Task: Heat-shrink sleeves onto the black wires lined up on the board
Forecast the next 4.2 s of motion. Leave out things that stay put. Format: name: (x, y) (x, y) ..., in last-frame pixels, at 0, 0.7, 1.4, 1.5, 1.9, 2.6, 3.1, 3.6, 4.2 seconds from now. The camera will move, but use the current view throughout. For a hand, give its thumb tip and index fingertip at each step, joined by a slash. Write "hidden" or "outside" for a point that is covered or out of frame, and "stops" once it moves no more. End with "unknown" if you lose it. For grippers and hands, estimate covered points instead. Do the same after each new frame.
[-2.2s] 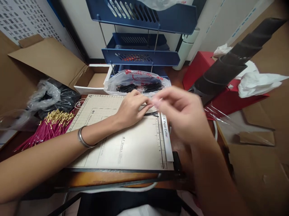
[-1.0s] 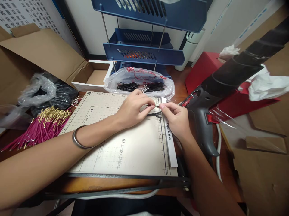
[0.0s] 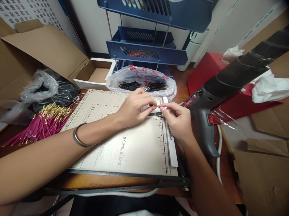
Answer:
left hand: (156, 106)/(156, 108) (157, 107)/(158, 98) (158, 107)/(157, 107) (158, 108)/(158, 107) (156, 108)/(158, 108) (156, 109)/(157, 110) (158, 112)/(159, 113) (157, 112)/(160, 111) (157, 112)/(159, 110)
right hand: (161, 108)/(157, 108) (163, 108)/(161, 110) (161, 110)/(159, 111) (161, 109)/(159, 111) (161, 109)/(161, 113) stops

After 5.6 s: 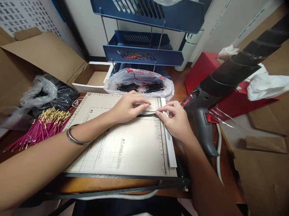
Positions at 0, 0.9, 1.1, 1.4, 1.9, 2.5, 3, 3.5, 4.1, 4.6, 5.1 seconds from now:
left hand: (149, 105)/(151, 107) (152, 113)/(152, 110) (153, 112)/(152, 108) (151, 110)/(153, 111) (151, 110)/(153, 112) (151, 110)/(151, 112) (152, 111)/(153, 113) (153, 114)/(153, 115) (155, 114)/(154, 114) stops
right hand: (157, 112)/(156, 112) (158, 110)/(157, 110) (159, 108)/(157, 109) (157, 110)/(156, 112) (156, 112)/(154, 113) (156, 113)/(154, 113) (156, 113)/(154, 114) (156, 114)/(154, 118) stops

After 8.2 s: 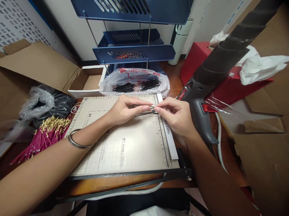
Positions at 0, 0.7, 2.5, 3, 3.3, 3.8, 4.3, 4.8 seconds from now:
left hand: (152, 110)/(154, 107) (152, 110)/(153, 110) (150, 105)/(149, 110) (150, 105)/(148, 111) (150, 105)/(149, 110) (151, 105)/(152, 106) (150, 104)/(150, 108) (150, 110)/(145, 114)

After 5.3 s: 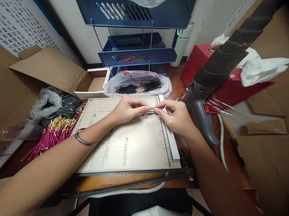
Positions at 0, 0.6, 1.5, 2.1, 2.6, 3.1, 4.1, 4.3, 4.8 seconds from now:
left hand: (152, 109)/(150, 112) (151, 107)/(149, 111) (151, 105)/(149, 109) (151, 106)/(147, 110) (149, 106)/(151, 108) (150, 106)/(151, 108) (150, 107)/(150, 109) (152, 108)/(151, 110) (150, 107)/(152, 104)
right hand: (155, 109)/(155, 113) (156, 109)/(155, 112) (155, 108)/(154, 110) (155, 107)/(152, 108) (155, 106)/(151, 106) (156, 108)/(155, 106) (155, 108)/(155, 108) (156, 107)/(156, 109) (157, 106)/(157, 108)

